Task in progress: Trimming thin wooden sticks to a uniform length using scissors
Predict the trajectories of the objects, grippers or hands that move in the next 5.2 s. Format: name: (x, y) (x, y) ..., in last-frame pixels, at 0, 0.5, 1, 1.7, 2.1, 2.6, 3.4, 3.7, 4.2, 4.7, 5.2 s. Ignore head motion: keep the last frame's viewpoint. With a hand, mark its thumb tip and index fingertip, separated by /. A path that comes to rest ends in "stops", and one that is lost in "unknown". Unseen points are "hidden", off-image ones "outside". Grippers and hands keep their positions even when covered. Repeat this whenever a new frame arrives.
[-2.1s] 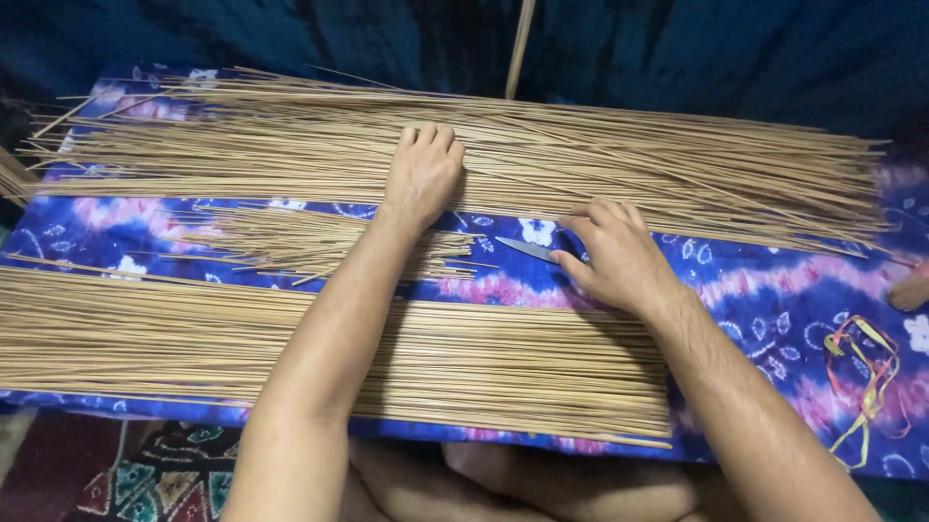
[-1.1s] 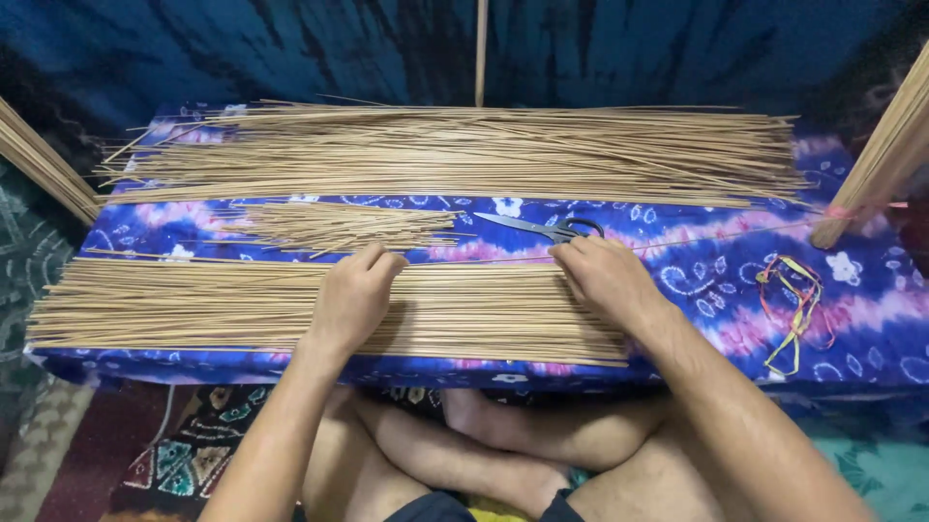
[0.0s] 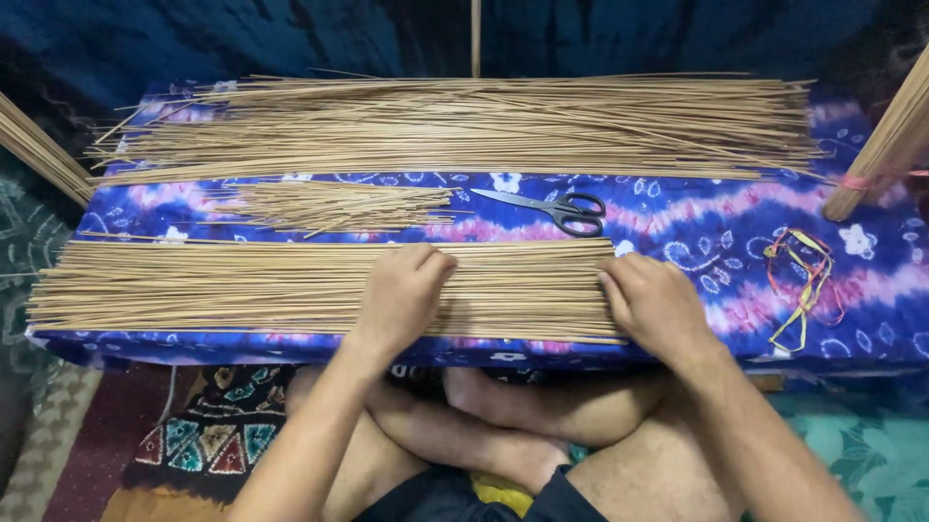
black-handled scissors: (549, 209) (549, 209) (549, 209) (549, 209) (549, 209) (549, 209) (549, 209) (550, 212) (550, 211) (535, 257) (506, 280)
long thin wooden stick: (312, 264) (314, 247) (340, 251) (342, 252) (337, 258) (323, 279) (261, 329) (239, 352) (203, 365) (178, 390) (178, 388)
shorter thin wooden stick: hidden hidden hidden hidden (343, 267) (336, 287) (296, 332) (276, 353) (249, 356) (220, 373) (220, 373)
left hand: (450, 263)/(454, 267) (512, 253)/(517, 262) (512, 275)/(511, 264) (503, 285)/(516, 257) (502, 287)/(518, 257) (490, 283)/(512, 270) (526, 289)/(525, 301) (496, 292)/(506, 299) (465, 295)/(467, 300) (434, 273)/(433, 293) (441, 276)/(448, 300)
right hand: (605, 278)/(600, 271) (610, 270)/(599, 260) (613, 269)/(611, 260) (620, 260)/(618, 256) (609, 275)/(605, 271) (632, 274)/(629, 263) (595, 255)/(585, 263) (579, 225)/(579, 209) (579, 233)/(592, 214) (534, 288)/(562, 293) (513, 330)/(545, 316)

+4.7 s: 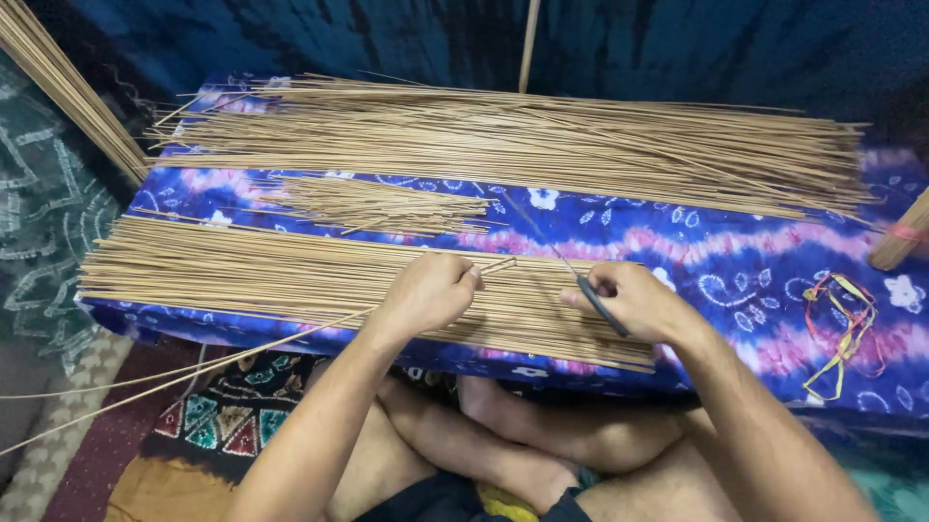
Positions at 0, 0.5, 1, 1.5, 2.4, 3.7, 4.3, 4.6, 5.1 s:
black-handled scissors: (572, 273) (540, 292) (541, 290) (538, 293) (561, 292) (559, 297) (556, 301) (552, 295) (551, 294)
shorter thin wooden stick: (254, 351) (254, 351) (256, 354) (256, 356) (264, 357) (309, 350) (307, 353) (302, 359) (302, 366)
left hand: (470, 277)/(466, 297) (477, 281)/(480, 305) (475, 284)/(480, 309) (475, 291)/(474, 311) (479, 282)/(483, 305) (492, 272)/(488, 284) (493, 274)/(492, 291) stops
right hand: (568, 304)/(595, 311) (543, 343)/(575, 333) (541, 341)/(580, 329) (538, 343)/(573, 330) (560, 331)/(590, 345) (554, 337)/(579, 351) (548, 337)/(567, 352) (541, 329)/(561, 348) (541, 325)/(556, 348)

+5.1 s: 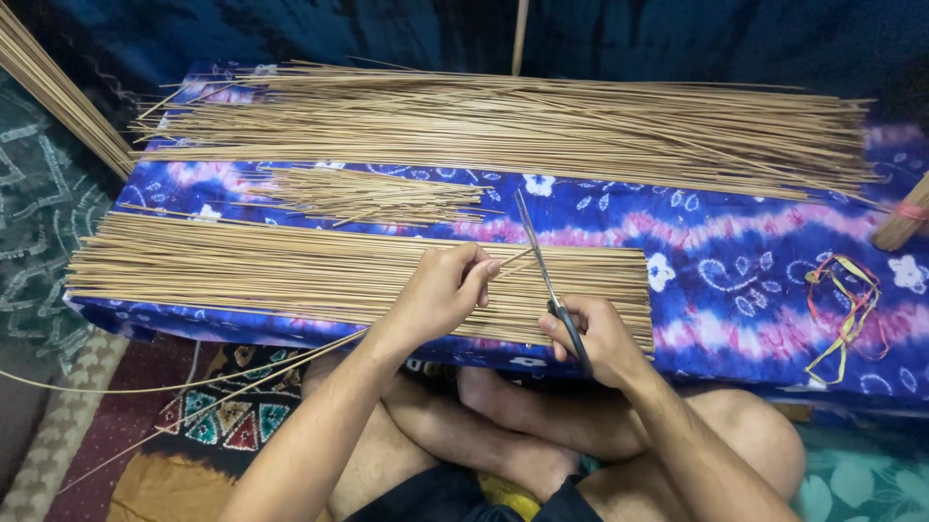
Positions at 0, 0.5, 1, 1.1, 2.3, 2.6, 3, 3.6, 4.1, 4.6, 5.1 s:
black-handled scissors: (549, 284) (549, 287) (548, 286) (547, 286) (590, 265) (570, 287) (562, 297) stops
long thin wooden stick: (218, 378) (218, 381) (219, 383) (219, 383) (228, 362) (231, 359) (231, 355) stops
shorter thin wooden stick: (298, 364) (298, 368) (292, 374) (292, 375) (278, 345) (281, 339) (274, 326) (275, 322) stops
left hand: (492, 267)/(493, 285) (491, 268)/(492, 287) (493, 268)/(494, 288) (492, 269)/(493, 289) (489, 250)/(480, 250) (496, 249)/(481, 252) (505, 259)/(486, 259) stops
right hand: (539, 317)/(555, 339) (543, 320)/(554, 344) (536, 320)/(553, 344) (535, 320)/(553, 346) (585, 293)/(603, 323) (577, 314)/(588, 354) (564, 322)/(580, 362) (548, 341)/(598, 358) stops

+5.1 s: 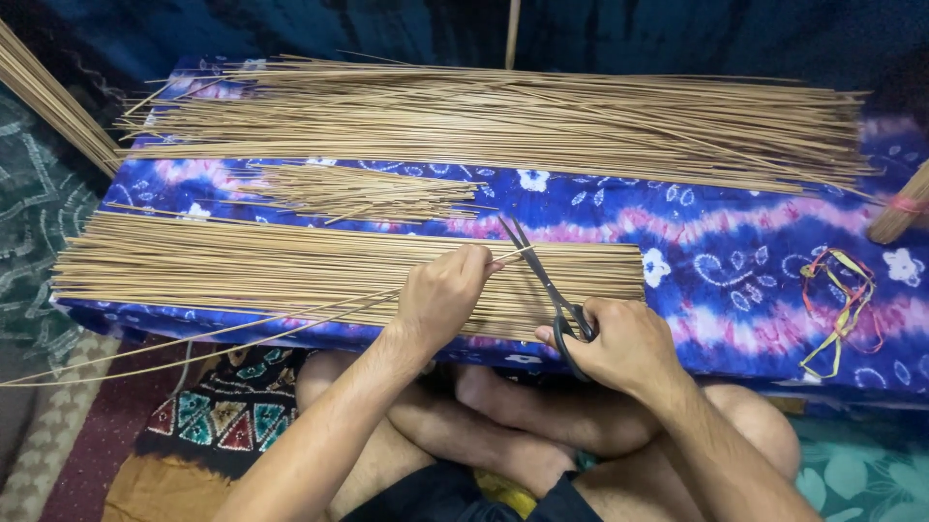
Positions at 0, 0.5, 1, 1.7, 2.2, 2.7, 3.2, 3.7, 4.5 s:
black-handled scissors: (552, 291) (559, 280) (606, 209) stops
long thin wooden stick: (225, 351) (223, 353) (235, 330) (258, 330) (255, 340) (254, 341) (278, 309) (338, 293) (428, 267)
shorter thin wooden stick: (269, 319) (266, 321) (272, 301) (294, 321) (292, 333) (290, 332) (300, 312) (383, 294) (564, 288)
left hand: (497, 261)/(482, 261) (494, 257)/(480, 256) (507, 259)/(500, 254) (525, 272)/(518, 273) (533, 283)/(520, 297) (527, 292)/(521, 302) (523, 304)/(525, 309) (512, 294)/(516, 298) (486, 279)/(491, 284)
right hand: (545, 336)/(597, 351) (555, 324)/(599, 337) (638, 233)/(645, 219) (569, 267)/(582, 230) (568, 278)/(579, 257) (565, 296)/(576, 267) (585, 305)/(582, 316) (565, 315)/(547, 306) (595, 317)/(575, 293)

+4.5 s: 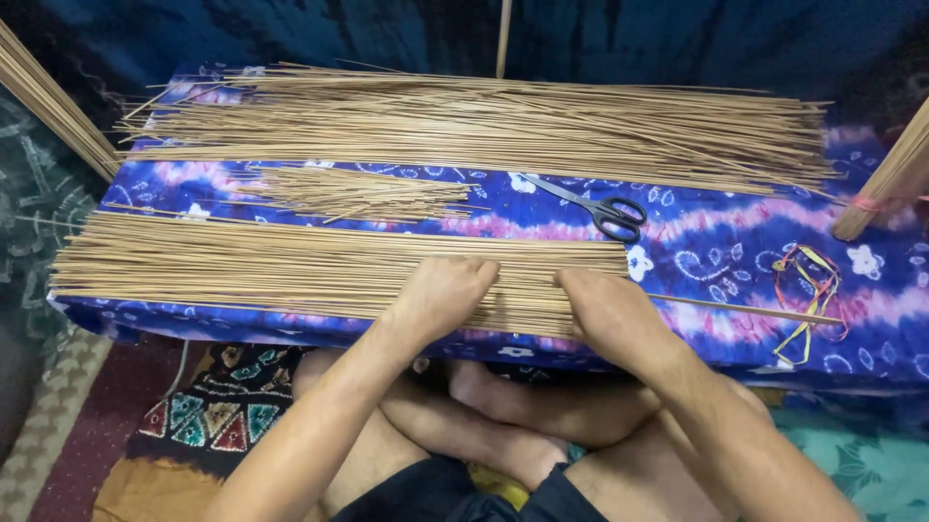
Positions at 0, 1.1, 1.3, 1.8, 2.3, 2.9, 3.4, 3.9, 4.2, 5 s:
long thin wooden stick: (421, 262) (514, 293) (520, 289) (516, 281) (476, 251) (488, 271) (487, 267) (491, 274) (492, 273) (485, 271)
shorter thin wooden stick: (552, 281) (687, 340) (692, 339) (695, 364) (602, 355) (581, 371) (579, 366) (588, 374) (590, 378) (566, 364)
left hand: (477, 274)/(482, 278) (490, 292)/(494, 295) (481, 287)/(486, 291) (474, 264)/(474, 264) (444, 239)/(460, 218) (455, 237)/(453, 229) (450, 235)/(449, 233) (450, 235)/(451, 238) (454, 230)/(454, 231) (456, 231)/(466, 216)
right hand: (581, 309)/(562, 286) (541, 314)/(529, 302) (564, 316)/(546, 303) (559, 311)/(541, 299) (539, 300)/(516, 300) (531, 313)/(515, 315) (531, 308)/(513, 310) (535, 317)/(518, 317) (538, 320)/(519, 321) (534, 320)/(513, 326)

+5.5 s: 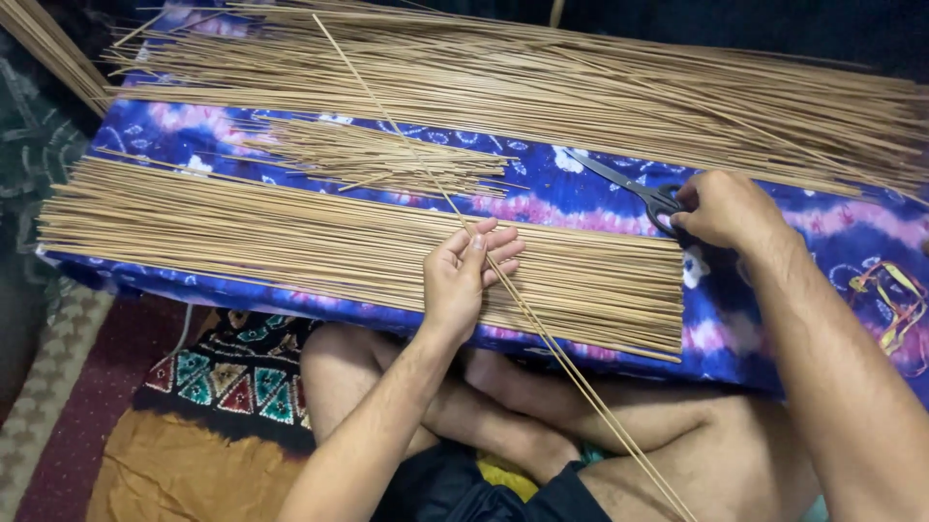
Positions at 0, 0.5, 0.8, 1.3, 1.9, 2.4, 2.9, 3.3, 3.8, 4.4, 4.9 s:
black-handled scissors: (644, 194) (649, 199) (624, 213) (550, 236) (533, 244) (536, 244) (552, 242) (610, 201) (622, 201) (626, 214) (626, 214)
long thin wooden stick: (495, 268) (489, 270) (496, 274) (504, 276) (515, 277) (519, 280) (519, 281) (579, 402) (579, 398) (689, 339) (706, 329)
shorter thin wooden stick: (570, 374) (568, 380) (574, 383) (574, 386) (576, 388) (575, 393) (571, 394) (572, 402) (573, 398) (688, 343) (706, 331)
left hand: (481, 238)/(494, 222) (480, 248)/(492, 232) (485, 248)/(496, 233) (493, 253)/(510, 235) (508, 259)/(525, 248) (511, 261)/(532, 247) (512, 259)/(534, 249) (508, 254)/(529, 242) (481, 245)/(497, 231) (406, 199)/(417, 180) (403, 203)/(333, 173)
right hand: (682, 224)/(684, 202) (700, 230)/(697, 201) (627, 256)/(676, 240) (552, 275)/(613, 257) (568, 282)/(605, 258) (574, 280)/(606, 265) (585, 273)/(612, 259) (613, 237)/(661, 224) (659, 224)/(657, 206) (571, 284)/(550, 292) (580, 289)/(572, 295)

